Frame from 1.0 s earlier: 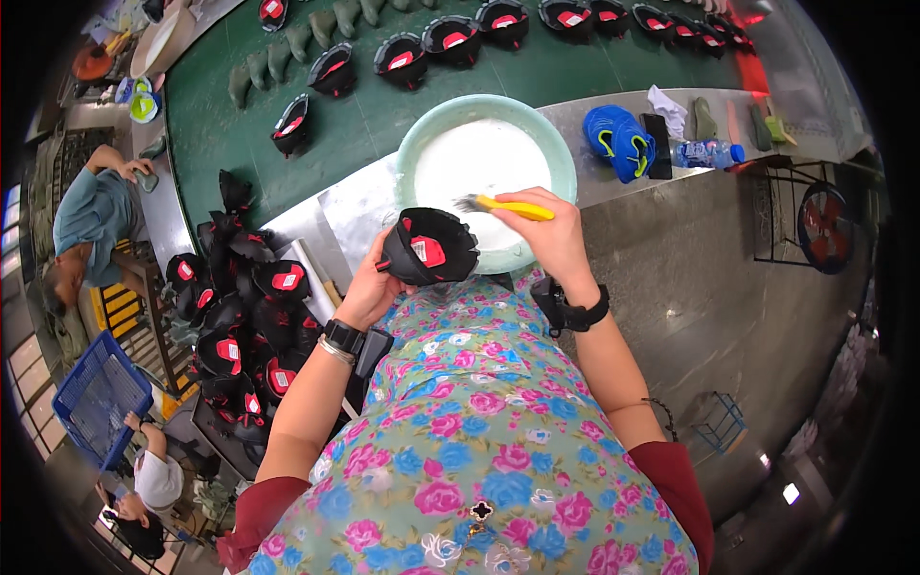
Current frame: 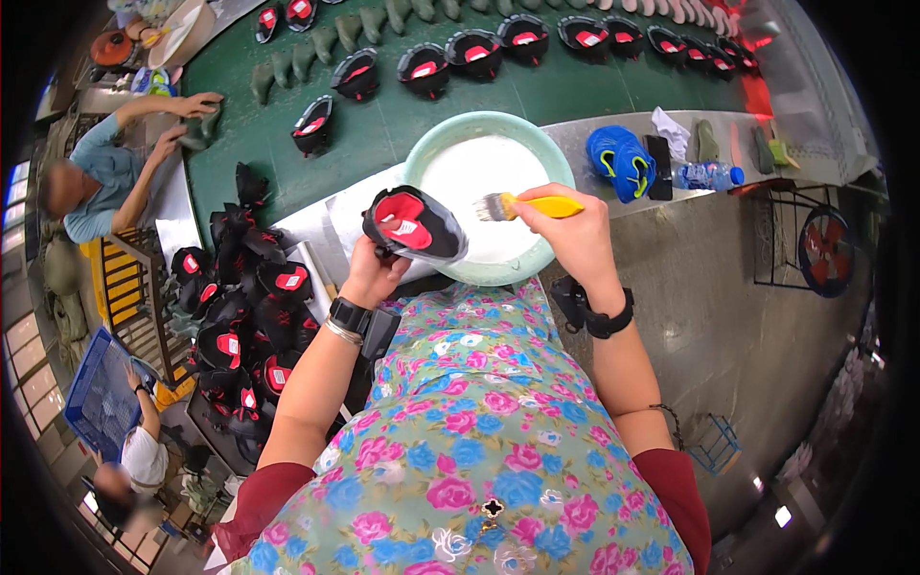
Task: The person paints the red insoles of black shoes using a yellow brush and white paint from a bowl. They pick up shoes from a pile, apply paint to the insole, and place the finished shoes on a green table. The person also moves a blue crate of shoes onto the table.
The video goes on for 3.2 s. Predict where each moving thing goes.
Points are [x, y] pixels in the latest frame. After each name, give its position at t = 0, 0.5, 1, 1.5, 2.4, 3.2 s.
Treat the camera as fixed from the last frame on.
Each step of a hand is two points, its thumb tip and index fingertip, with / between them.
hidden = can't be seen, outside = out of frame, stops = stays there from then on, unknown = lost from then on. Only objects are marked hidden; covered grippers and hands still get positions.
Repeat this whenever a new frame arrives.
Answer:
yellow-handled brush: [529, 207] [484, 212] [487, 213] [425, 180] [342, 240] [441, 245]
black shoe with red insole: [414, 226] [399, 242] [283, 125] stops
black shoe with red insole: hidden hidden hidden [250, 194] [345, 212] [388, 284]
black shoe with red insole: [252, 184] [252, 184] [252, 184] [287, 176] [308, 173] [308, 173]
left hand: [389, 224]/[409, 219] [378, 233]/[389, 237] [295, 165]/[286, 161] [276, 191]/[276, 186] [332, 224]/[324, 228] [369, 306]/[371, 261]
right hand: [518, 208]/[524, 201] [472, 213]/[483, 218] [488, 207]/[493, 210] [401, 177]/[404, 187] [341, 247]/[334, 234] [413, 256]/[422, 246]

